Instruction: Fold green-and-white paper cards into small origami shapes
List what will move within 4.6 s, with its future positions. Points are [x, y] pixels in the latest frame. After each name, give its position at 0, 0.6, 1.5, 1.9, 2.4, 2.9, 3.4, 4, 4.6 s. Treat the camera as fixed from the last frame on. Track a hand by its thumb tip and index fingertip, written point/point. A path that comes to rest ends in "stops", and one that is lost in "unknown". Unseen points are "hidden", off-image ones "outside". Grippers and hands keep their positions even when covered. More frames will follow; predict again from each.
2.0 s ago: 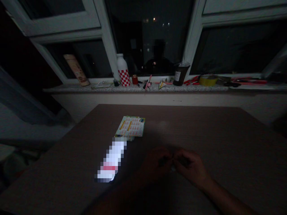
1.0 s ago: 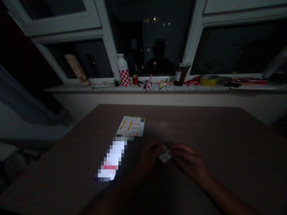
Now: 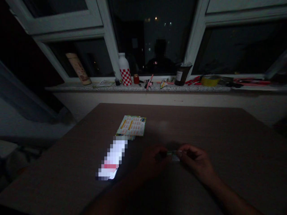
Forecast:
small folded green-and-white paper: [174, 155] [174, 157] [171, 153] [174, 163] [166, 152] [171, 155] [166, 149] [168, 152] [167, 155]
left hand: [170, 157]/[169, 157] [171, 161]/[172, 163] [164, 149]/[164, 150] [172, 156]/[173, 161] [161, 143]/[164, 149] [168, 153]/[167, 158] [164, 147]/[163, 153] [168, 163]/[168, 146] [166, 164]/[164, 157]
right hand: [178, 152]/[179, 155] [176, 158]/[177, 161] [178, 151]/[178, 152] [176, 155]/[177, 158] [175, 156]/[179, 159] [176, 149]/[175, 153] [174, 154]/[172, 146] [174, 158]/[170, 151] [173, 160]/[169, 158]

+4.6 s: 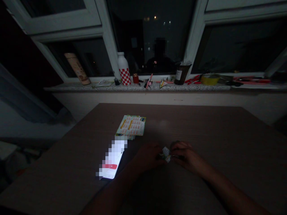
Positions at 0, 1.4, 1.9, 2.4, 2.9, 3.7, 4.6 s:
left hand: [166, 163]/[163, 156] [163, 152]/[162, 152] [163, 150]/[160, 151] [163, 150]/[160, 150] [163, 152]/[166, 146] [165, 153]/[167, 147] [165, 153]/[164, 146]
right hand: [172, 159]/[169, 158] [172, 150]/[171, 152] [171, 149]/[172, 153] [170, 149]/[173, 153] [171, 149]/[173, 153] [172, 152]/[174, 154] [170, 154]/[165, 146]

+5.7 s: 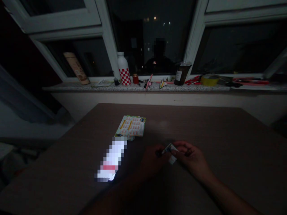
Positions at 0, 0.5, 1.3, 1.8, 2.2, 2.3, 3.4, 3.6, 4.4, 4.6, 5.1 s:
small folded green-and-white paper: [171, 152] [172, 154] [172, 156] [172, 152] [169, 152] [169, 152] [170, 157] [171, 157] [175, 162] [171, 153] [172, 153]
left hand: [170, 153]/[169, 156] [171, 154]/[167, 159] [169, 155]/[165, 161] [167, 150]/[166, 157] [167, 150]/[166, 157] [166, 150]/[165, 156] [168, 156]/[167, 154] [168, 158]/[167, 154] [168, 161]/[171, 158] [163, 156]/[167, 152] [166, 159]/[167, 154]
right hand: [172, 151]/[172, 146] [173, 151]/[175, 147] [173, 152]/[175, 148] [176, 151]/[177, 142] [173, 152]/[174, 142] [175, 151]/[174, 142] [174, 157]/[173, 155] [174, 158]/[173, 154] [179, 155]/[178, 145] [182, 154]/[179, 148] [179, 158]/[176, 155]

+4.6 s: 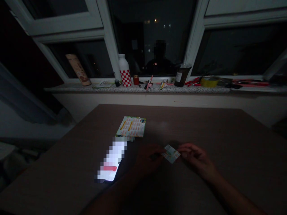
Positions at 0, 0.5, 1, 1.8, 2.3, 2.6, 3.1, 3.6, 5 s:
small folded green-and-white paper: [171, 154] [172, 154] [170, 150] [168, 149] [169, 148] [169, 148] [168, 149] [170, 156] [173, 159]
left hand: [163, 157]/[167, 153] [166, 160]/[167, 155] [164, 155]/[164, 155] [164, 149]/[163, 153] [166, 147]/[163, 152] [167, 148]/[161, 151] [164, 148]/[158, 149] [164, 152]/[164, 152] [172, 161]/[172, 161]
right hand: [182, 155]/[179, 149] [179, 159]/[177, 156] [177, 155]/[177, 158] [173, 149]/[175, 155] [172, 148]/[175, 154] [173, 148]/[175, 154] [171, 157]/[169, 148] [173, 157]/[169, 157] [170, 162]/[171, 168]

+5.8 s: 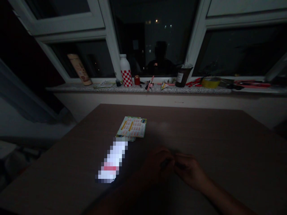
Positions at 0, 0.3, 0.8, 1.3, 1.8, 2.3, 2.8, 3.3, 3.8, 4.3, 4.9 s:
small folded green-and-white paper: [174, 158] [174, 158] [176, 158] [172, 157] [169, 157] [170, 152] [168, 156] [171, 156] [173, 156] [175, 158] [175, 161]
left hand: [173, 163]/[174, 163] [172, 163]/[173, 158] [170, 161]/[172, 159] [169, 158]/[170, 158] [170, 160]/[162, 160] [168, 158]/[164, 157] [166, 158]/[169, 156] [166, 158]/[169, 155] [166, 159]/[170, 156] [170, 161]/[172, 156] [173, 169]/[174, 158]
right hand: [170, 164]/[171, 171] [171, 160]/[171, 163] [173, 161]/[171, 157] [179, 161]/[173, 159] [179, 162]/[175, 160] [177, 155]/[176, 153] [177, 160]/[174, 159] [173, 157]/[172, 155] [174, 158]/[171, 154] [177, 158]/[175, 152] [173, 161]/[175, 157]

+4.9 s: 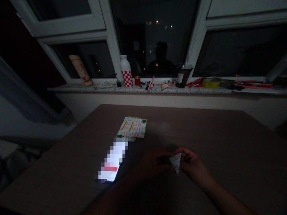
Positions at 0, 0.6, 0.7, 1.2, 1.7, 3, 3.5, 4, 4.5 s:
small folded green-and-white paper: [176, 162] [176, 166] [176, 166] [171, 158] [171, 158] [171, 157] [173, 159] stops
left hand: [174, 170]/[174, 158] [174, 171]/[174, 163] [175, 171]/[174, 163] [171, 160]/[168, 159] [171, 158]/[167, 161] [173, 164]/[176, 164] [171, 157]/[172, 160] stops
right hand: [173, 161]/[175, 157] [175, 164]/[173, 166] [174, 165]/[173, 166] [177, 163]/[171, 156] [176, 159]/[169, 155] [177, 163]/[173, 159] [178, 161]/[175, 158] [174, 159]/[172, 162] [175, 159]/[173, 162]

